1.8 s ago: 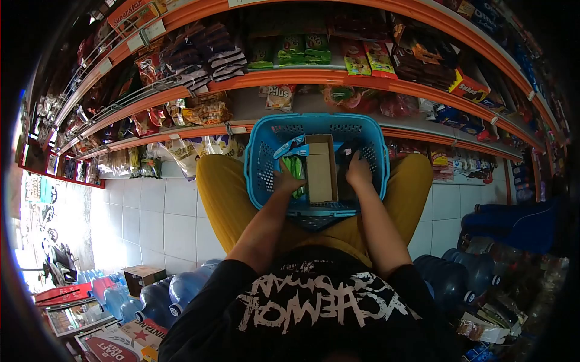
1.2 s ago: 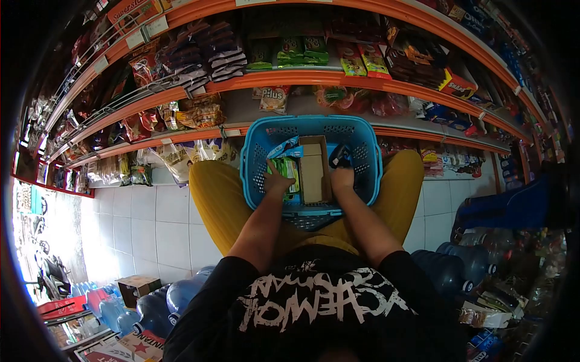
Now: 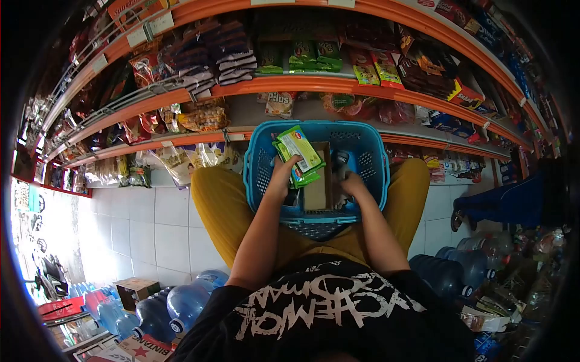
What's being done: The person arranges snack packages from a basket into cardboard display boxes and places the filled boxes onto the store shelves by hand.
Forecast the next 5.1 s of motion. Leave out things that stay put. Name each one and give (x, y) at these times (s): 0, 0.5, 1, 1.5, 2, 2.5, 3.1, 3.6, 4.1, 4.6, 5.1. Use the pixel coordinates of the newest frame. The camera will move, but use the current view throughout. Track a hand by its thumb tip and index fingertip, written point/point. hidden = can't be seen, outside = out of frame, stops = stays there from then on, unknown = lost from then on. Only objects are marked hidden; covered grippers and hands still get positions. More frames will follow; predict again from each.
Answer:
bunch of green snack packs: (300, 155) (311, 155) (317, 158) (317, 153) (320, 157) (311, 156) (321, 163) (316, 166) (316, 157) (310, 162) (306, 160)
grey-beige cloth: (340, 181) (278, 206) (283, 206) (291, 219) (350, 123) (355, 145) (346, 163) (339, 164) (377, 149) (326, 158) (335, 169)
left hand: (300, 158)/(290, 151) (305, 156)/(305, 151) (313, 162)/(316, 157) (316, 158)/(304, 144) (317, 162)/(310, 145) (297, 155)/(314, 148) (309, 161)/(303, 146) (325, 171)/(313, 161) (304, 162)/(315, 156) (309, 161)/(319, 160) (305, 166)/(314, 159)
right hand: (338, 182)/(345, 176) (291, 228)/(286, 210) (293, 206)/(292, 196) (296, 217)/(291, 198) (356, 127)/(363, 116) (353, 149)/(356, 135) (346, 159)/(344, 152) (346, 159)/(347, 149) (387, 149)/(390, 141) (339, 171)/(334, 152) (345, 174)/(344, 156)

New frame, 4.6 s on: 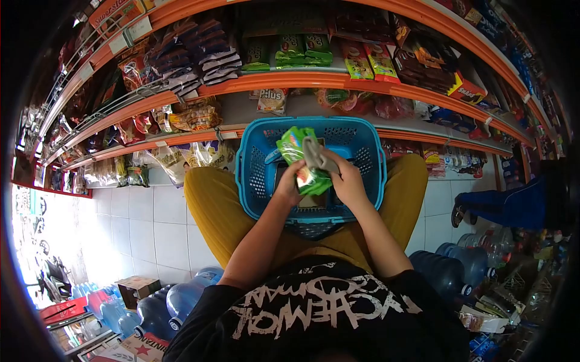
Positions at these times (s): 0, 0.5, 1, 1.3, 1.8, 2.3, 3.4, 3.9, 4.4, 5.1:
black barcode scanner: (334, 181) (334, 181) (334, 181) (334, 181) (342, 175) (347, 172) (342, 157) (348, 151) (348, 167) (356, 147)
bunch of green snack packs: (303, 160) (298, 159) (281, 148) (287, 153) (266, 138) (257, 143) (311, 158) (322, 151) (304, 140) (321, 155)
grey-beige cloth: (318, 157) (297, 172) (354, 172) (316, 180) (328, 158) (312, 160) stops
left hand: (300, 160)/(312, 158) (296, 165)/(306, 158) (292, 155)/(282, 140) (297, 163)/(280, 140) (254, 143)/(264, 132) (232, 144)/(276, 120) (290, 152)/(308, 153) (318, 161)/(315, 147) (295, 155)/(303, 138) (318, 163)/(316, 146)
right hand: (331, 170)/(326, 151) (337, 174)/(336, 154) (382, 154)/(383, 141) (337, 169)/(331, 149) (341, 153)/(347, 151) (345, 179)/(345, 175) (333, 164)/(330, 158) (333, 164)/(349, 151) (345, 189)/(341, 176) (334, 163)/(348, 144)

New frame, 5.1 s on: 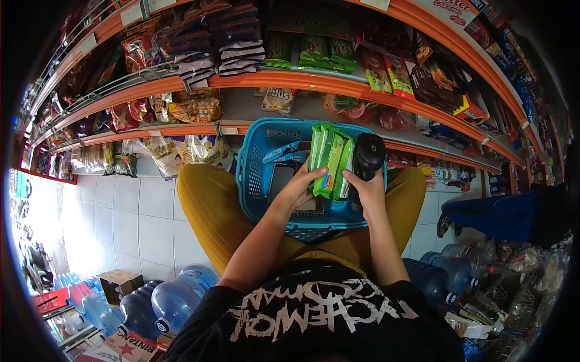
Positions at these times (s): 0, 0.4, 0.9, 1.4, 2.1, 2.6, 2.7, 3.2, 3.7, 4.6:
black barcode scanner: (367, 157) (374, 171) (368, 181) (339, 181) (366, 152) (351, 191) stops
bunch of green snack packs: (331, 162) (321, 155) (310, 151) (320, 147) (320, 165) (310, 158) (315, 162) (303, 156) (283, 153) (297, 154)
left hand: (329, 170)/(325, 151) (314, 159)/(322, 156) (322, 164)/(310, 139) (328, 174)/(304, 132) (304, 163)/(316, 161) (306, 159)/(307, 154) (317, 164)/(310, 156) (296, 157)/(309, 155) (281, 151)/(287, 147) (306, 163)/(295, 149)
right hand: (346, 172)/(359, 154) (359, 191)/(358, 175) (360, 212)/(353, 185) (333, 215)/(330, 190) (355, 163)/(359, 157) (329, 151)/(329, 154) (323, 156)/(332, 141) (339, 155)/(335, 149) (333, 144)/(333, 139) (322, 142)/(323, 137)

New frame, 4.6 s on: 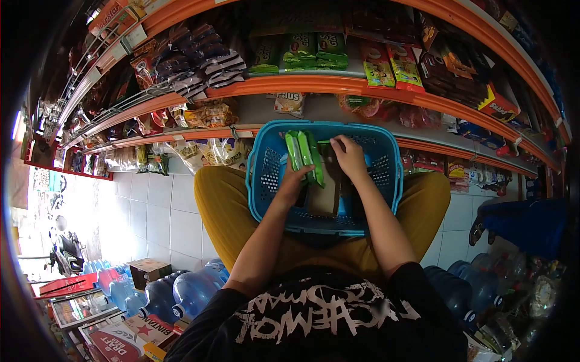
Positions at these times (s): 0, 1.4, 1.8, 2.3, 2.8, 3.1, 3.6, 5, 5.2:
bunch of green snack packs: (304, 157) (305, 149) (337, 186) (291, 156) (311, 159) (320, 163) (322, 153) (340, 144) (333, 147)
bunch of blue snack packs: (288, 157) (288, 157) (288, 157) (288, 157) (288, 157) (288, 157) (288, 157) (288, 140) (270, 149)
left hand: (312, 167)/(305, 152) (302, 173)/(310, 158) (319, 211)/(328, 186) (286, 159)/(302, 153) (321, 180)/(306, 155) (320, 177)/(310, 157) (304, 167)/(308, 161) (297, 151)/(286, 144) (276, 142)/(276, 143)
right hand: (333, 144)/(334, 138) (329, 162)/(333, 154) (339, 171)/(334, 161) (334, 154)/(328, 143) (338, 142)/(342, 132) (332, 152)/(331, 143) (335, 148)/(335, 137) (351, 142)/(350, 139) (357, 141)/(357, 137)

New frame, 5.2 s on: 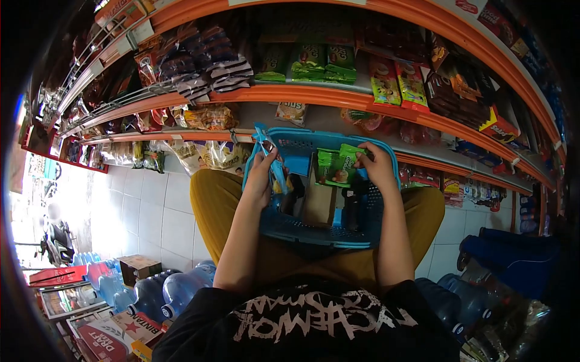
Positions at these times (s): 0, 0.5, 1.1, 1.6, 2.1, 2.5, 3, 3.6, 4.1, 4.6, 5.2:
black barcode scanner: (352, 204) (352, 204) (359, 191) (326, 188) (322, 196) (352, 186) (350, 192) stops
bunch of green snack packs: (338, 166) (315, 167) (299, 171) (299, 171) (299, 171) (299, 171) (299, 171) (299, 171) (299, 171) (299, 171) (328, 172)
bunch of blue snack packs: (271, 158) (288, 169) (284, 161) (301, 167) (304, 156) (292, 159) (319, 185) (328, 195) (324, 195) (316, 199) (326, 193)
left hand: (277, 151)/(276, 152) (287, 171)/(292, 161) (301, 168)/(296, 161) (303, 173)/(307, 161) (295, 176)/(294, 158) (300, 176)/(306, 158) (313, 198)/(326, 188) (332, 213)/(330, 186) (327, 199)/(326, 186) (308, 200)/(305, 190) (308, 208)/(304, 212)
right hand: (357, 155)/(358, 151) (328, 173)/(329, 165) (347, 202)/(360, 193) (328, 207)/(326, 203) (321, 221)/(321, 212) (345, 194)/(358, 182) (347, 172)/(344, 161) (337, 181)/(345, 171) (329, 181)/(333, 169) (321, 198)/(322, 181) (324, 236)/(332, 218)

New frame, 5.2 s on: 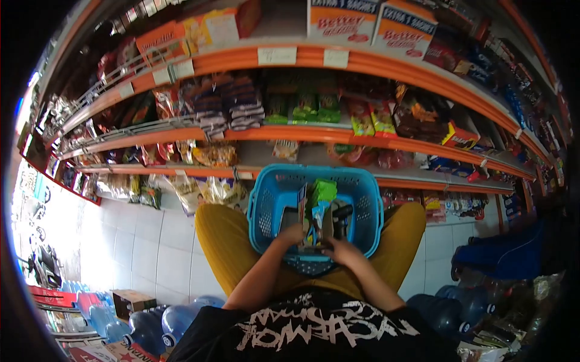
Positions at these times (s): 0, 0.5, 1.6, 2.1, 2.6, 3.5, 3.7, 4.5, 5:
bunch of green snack packs: (324, 192) (324, 188) outside outside outside outside stops
bunch of blue snack packs: (320, 216) (315, 213) outside outside outside stops
Better cardboard display box: (314, 221) (312, 224) outside outside (271, 1) (279, 8) stops
left hand: (305, 233)/(301, 237) (297, 229)/(293, 235) (255, 204)/(239, 186) (266, 202)/(248, 187) (264, 193)/(246, 185) (264, 194)/(248, 184) (265, 193)/(247, 183) (268, 195)/(267, 197) (269, 175)/(272, 173)
right hand: (322, 253)/(327, 238) (325, 248)/(325, 243) (405, 113)/(444, 66) (273, 16)/outside (287, 3)/outside (281, 36)/(279, 14) (394, 53)/(426, 38) (426, 76)/(444, 64) (421, 75)/(435, 65)

